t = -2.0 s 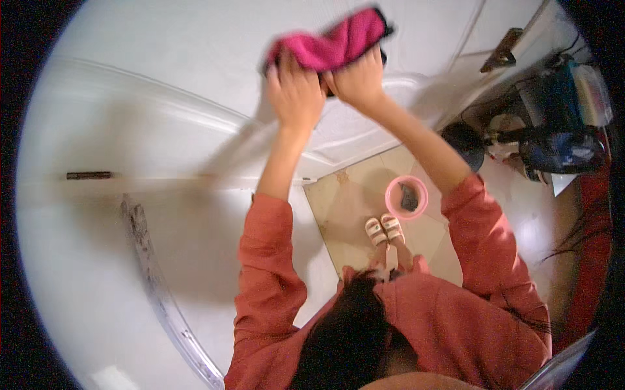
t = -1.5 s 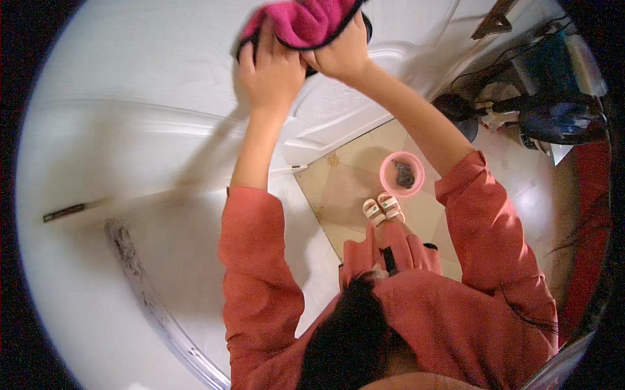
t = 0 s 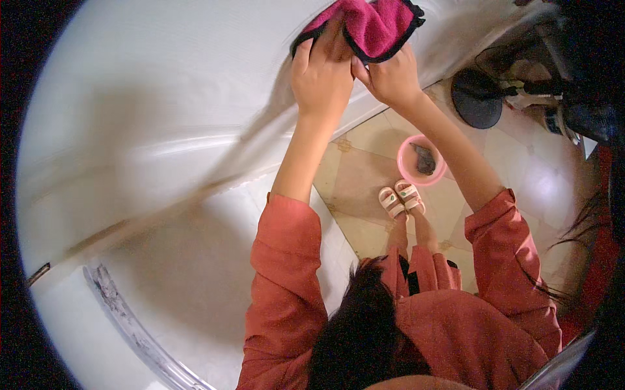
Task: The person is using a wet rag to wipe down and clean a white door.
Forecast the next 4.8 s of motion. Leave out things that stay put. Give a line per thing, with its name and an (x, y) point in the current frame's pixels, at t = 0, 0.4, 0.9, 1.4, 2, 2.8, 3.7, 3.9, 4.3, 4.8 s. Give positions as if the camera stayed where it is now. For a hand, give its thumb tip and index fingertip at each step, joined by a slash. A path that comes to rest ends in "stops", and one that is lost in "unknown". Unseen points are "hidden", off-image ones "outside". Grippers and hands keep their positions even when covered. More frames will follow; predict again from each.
pink and black cleaning rag: (361, 28) (358, 69) (327, 26) (329, 40) (336, 53) (349, 76) (334, 88) (333, 87) (346, 86) (346, 98)
left hand: (351, 55)/(349, 28) (335, 91)/(334, 76) (314, 51)/(301, 43) (322, 58)/(304, 50) (334, 72)/(314, 69) (347, 94)/(340, 86) (335, 100)/(319, 95) (338, 101)/(323, 95) (347, 104)/(338, 96) (337, 116)/(331, 105)
right hand: (351, 59)/(352, 29) (359, 88)/(354, 66) (310, 43)/(319, 15) (313, 56)/(317, 20) (331, 68)/(343, 41) (345, 90)/(343, 75) (334, 92)/(347, 70) (337, 91)/(346, 70) (345, 100)/(345, 77) (350, 107)/(345, 96)

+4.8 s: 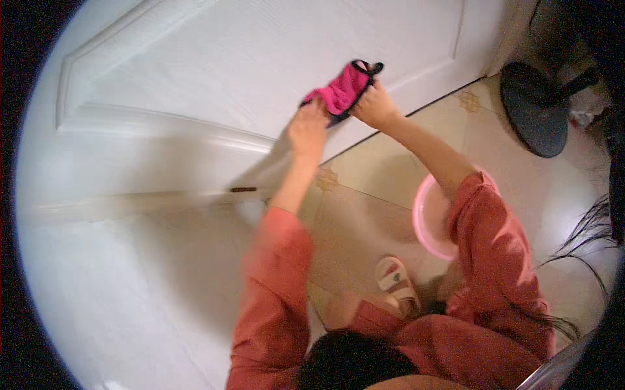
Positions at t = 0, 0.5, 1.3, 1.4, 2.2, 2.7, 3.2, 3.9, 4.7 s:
pink and black cleaning rag: (342, 91) (304, 59) (336, 108) (332, 109) (333, 120) (340, 129) (340, 122) (439, 148) (441, 181)
left hand: (326, 122)/(317, 104) (308, 93)/(292, 69) (326, 133)/(323, 114) (325, 133)/(323, 115) (315, 135)/(317, 122) (321, 136)/(331, 124) (337, 147)/(333, 135) (422, 180)/(420, 161) (432, 199)/(429, 180)
right hand: (347, 106)/(337, 86) (303, 79)/(292, 46) (343, 121)/(332, 108) (340, 120)/(329, 108) (355, 124)/(350, 119) (367, 128)/(359, 121) (364, 127)/(359, 119) (461, 166)/(463, 150) (448, 192)/(446, 176)

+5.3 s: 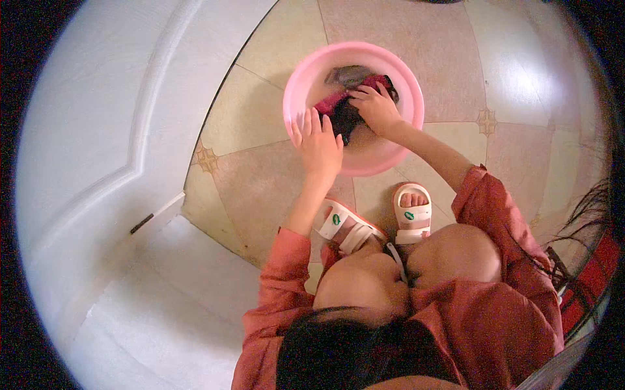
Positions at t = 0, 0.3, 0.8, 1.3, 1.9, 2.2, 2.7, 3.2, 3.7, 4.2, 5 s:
pink and black cleaning rag: (350, 107) (353, 105) (357, 104) (364, 100) (337, 97) (347, 90) (348, 97) (334, 108) (341, 96) (347, 94) (345, 106)
left hand: (339, 136)/(324, 114) (346, 131)/(322, 99) (344, 130)/(336, 110) (331, 109)/(328, 102) (327, 111)/(319, 98) (330, 112)/(322, 100) (349, 109)/(329, 92) (343, 112)/(328, 95) (338, 103)/(330, 100) (339, 97)/(336, 95) (339, 106)/(334, 97)
right hand: (360, 110)/(351, 102) (362, 106)/(355, 96) (367, 123)/(375, 105) (375, 111)/(380, 89) (339, 104)/(325, 90) (342, 104)/(340, 86) (347, 79)/(342, 74) (328, 89)/(324, 93) (329, 88)/(329, 91) (341, 76)/(336, 81) (335, 95)/(331, 101)

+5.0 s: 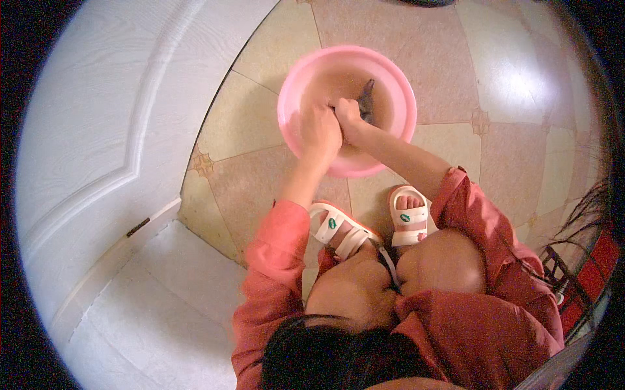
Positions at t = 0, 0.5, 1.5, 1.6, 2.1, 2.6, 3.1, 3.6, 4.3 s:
pink and black cleaning rag: (335, 111) (322, 75) hidden hidden hidden hidden hidden hidden hidden
left hand: (329, 111)/(324, 103) (305, 91)/(285, 61) unknown
right hand: (325, 101)/(321, 107) (329, 62)/(320, 49) unknown

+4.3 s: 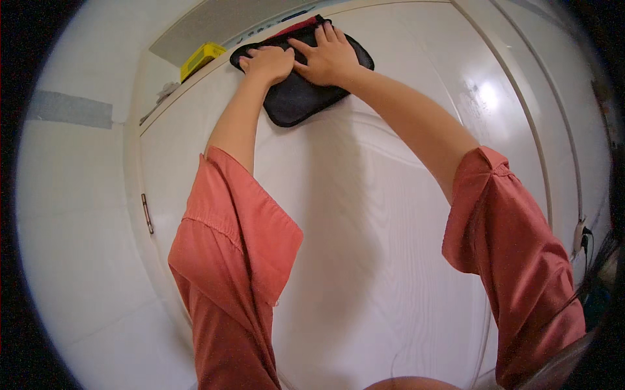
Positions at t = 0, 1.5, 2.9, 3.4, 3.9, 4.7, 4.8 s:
pink and black cleaning rag: (301, 74) (335, 129) (375, 238) (381, 251) (374, 244) (387, 293) (389, 298)
left hand: (290, 55)/(264, 50) (328, 112)/(305, 97) (370, 213)/(342, 181) (379, 240)/(350, 210) (374, 231)/(345, 202) (376, 232)/(343, 201) (379, 247)/(348, 217)
right hand: (288, 62)/(289, 36) (326, 123)/(323, 93) (367, 223)/(362, 187) (376, 247)/(379, 216) (374, 234)/(382, 197) (383, 244)/(396, 204) (384, 256)/(397, 218)

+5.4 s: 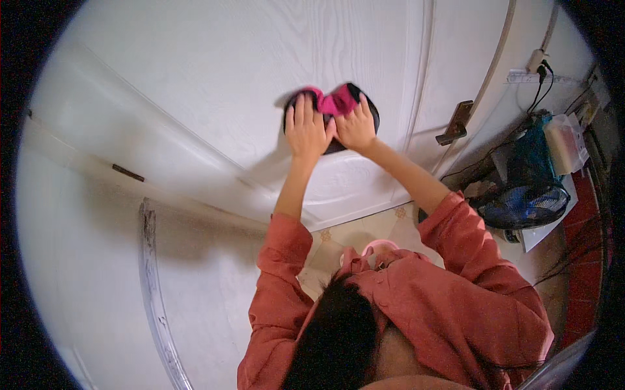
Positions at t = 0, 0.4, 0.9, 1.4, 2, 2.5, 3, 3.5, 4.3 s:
pink and black cleaning rag: (331, 113) (292, 31) (332, 107) (315, 85) (348, 142) (329, 105) (349, 152) (336, 132) (354, 163)
left hand: (333, 117)/(315, 99) (288, 14)/outside (333, 108)/(315, 93) (308, 42)/(268, 19) (349, 143)/(340, 140) (318, 70)/(286, 47) (348, 154)/(336, 152) (337, 141)/(326, 132) (351, 172)/(343, 166)
right hand: (328, 119)/(330, 99) (285, 21)/outside (328, 108)/(331, 89) (300, 49)/(318, 12) (346, 144)/(345, 130) (318, 76)/(323, 51) (356, 160)/(356, 157) (340, 149)/(339, 137) (350, 172)/(350, 160)

